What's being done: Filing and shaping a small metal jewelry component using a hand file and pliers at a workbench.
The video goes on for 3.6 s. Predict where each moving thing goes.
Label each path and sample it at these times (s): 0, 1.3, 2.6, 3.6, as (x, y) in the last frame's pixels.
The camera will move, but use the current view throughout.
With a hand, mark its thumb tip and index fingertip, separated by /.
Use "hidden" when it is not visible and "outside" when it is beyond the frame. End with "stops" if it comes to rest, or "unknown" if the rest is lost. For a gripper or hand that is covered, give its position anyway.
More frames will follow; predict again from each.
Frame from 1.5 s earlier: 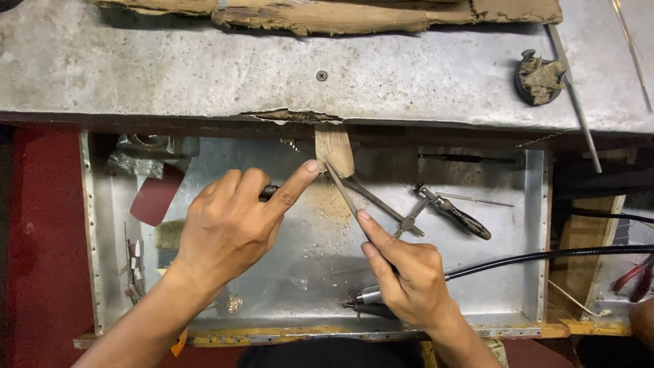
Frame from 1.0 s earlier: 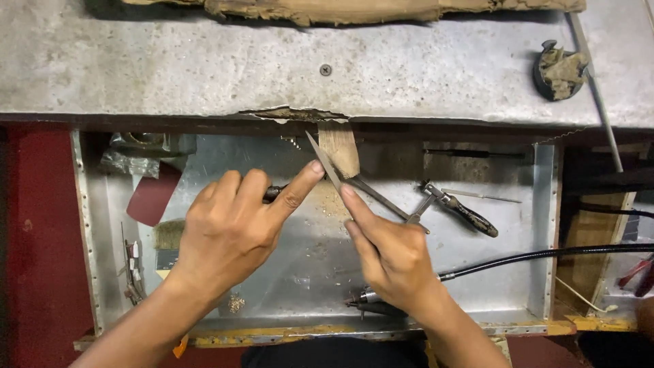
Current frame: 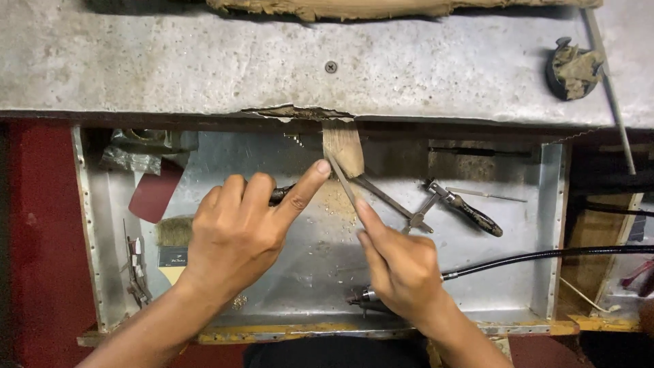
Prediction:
steel hand file: (353, 198) (342, 183) (349, 195) (357, 206)

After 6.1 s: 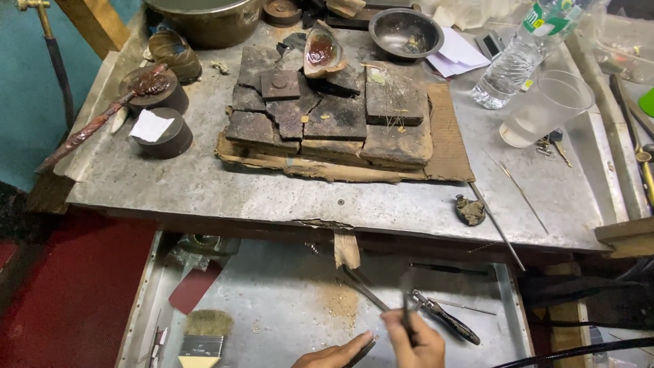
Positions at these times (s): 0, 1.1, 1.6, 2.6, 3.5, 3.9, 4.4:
steel hand file: (407, 304) (418, 311) (414, 310) (366, 287) (371, 293) (374, 304) (360, 283)
red-handled flat pliers: hidden outside outside (320, 284) stops
tiny metal jewelry piece: hidden (380, 339) (384, 345) (355, 270) (356, 269) (356, 270) hidden
right hand: (387, 326)/(381, 324) (382, 342)/(376, 334) (387, 345)/(377, 341) (377, 323)/(379, 297) (381, 330)/(383, 303) (384, 336)/(385, 309) (373, 320)/(374, 295)

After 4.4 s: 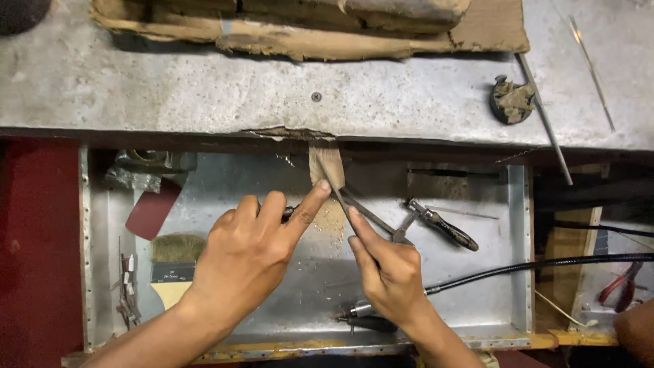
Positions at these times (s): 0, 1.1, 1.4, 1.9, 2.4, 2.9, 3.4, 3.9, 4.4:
steel hand file: (342, 201) (340, 195) (344, 202) (354, 217) (347, 205) (362, 201) (399, 224) (405, 226) (390, 225)
red-handled flat pliers: (288, 213) (287, 208) (288, 210) (285, 213) (288, 210) (294, 225) (319, 311) (334, 294) (333, 281)
tiny metal jewelry piece: hidden hidden hidden (332, 190) (333, 194) (334, 197) (367, 271) (370, 269) (362, 266)
left hand: (260, 221)/(324, 183) (262, 211)/(324, 185) (262, 211)/(325, 185) (262, 216)/(323, 185) (266, 210)/(324, 186) (296, 240)/(322, 196) (326, 333)/(361, 266) (321, 317)/(350, 264) (319, 306)/(347, 254)
right hand: (358, 243)/(359, 216) (359, 242)/(362, 214) (360, 241)/(360, 213) (367, 253)/(368, 225) (362, 248)/(365, 223) (369, 237)/(372, 212) (382, 270)/(376, 256) (371, 269)/(373, 260) (363, 267)/(363, 256)

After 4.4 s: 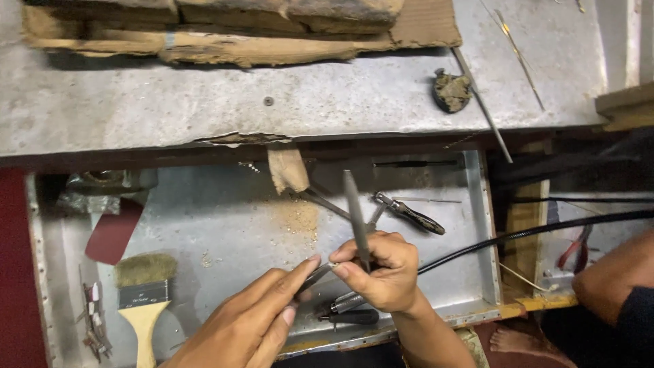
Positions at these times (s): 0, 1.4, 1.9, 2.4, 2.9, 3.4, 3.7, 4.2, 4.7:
steel hand file: (357, 222) (327, 217) (312, 201) (334, 202) (325, 214) (325, 215) (314, 206) (320, 216) (302, 197)
red-handled flat pliers: (307, 283) (255, 231) (262, 236) (270, 240) (282, 281) (247, 214) stops
tiny metal jewelry piece: (333, 265) (290, 187) (294, 188) (306, 218) (319, 251) (296, 188) hidden hidden hidden
left hand: (295, 310)/(318, 255) (258, 234)/(283, 181) (267, 239)/(286, 186) (273, 253)/(294, 204) (276, 298)/(309, 242) (250, 218)/(284, 186) (228, 218)/(285, 185) (227, 225)/(284, 183) (226, 228)/(281, 184)
right hand: (334, 266)/(334, 255) (339, 251)/(333, 218) (318, 248)/(322, 214) (329, 234)/(328, 204) (325, 249)/(323, 233) (346, 256)/(337, 224) (340, 252)/(331, 219) (339, 261)/(335, 228) (328, 251)/(322, 217)

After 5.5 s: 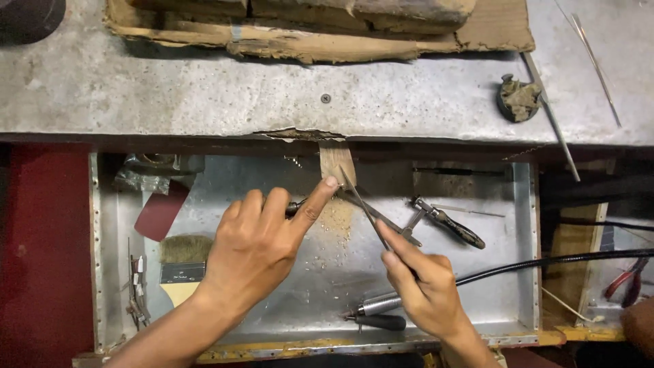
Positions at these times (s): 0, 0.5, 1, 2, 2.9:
steel hand file: (366, 211) (366, 206) (359, 208) (356, 198) (366, 188)
red-handled flat pliers: (293, 208) (309, 219) (305, 215) (302, 219) (310, 234)
left hand: (270, 209)/(330, 181) (316, 232)/(332, 187) (309, 229)/(332, 185) (308, 226)/(329, 183) (322, 244)/(336, 195)
right hand: (384, 258)/(380, 224) (378, 256)/(375, 222) (373, 251)/(368, 218) (367, 246)/(362, 216) (363, 238)/(367, 208)

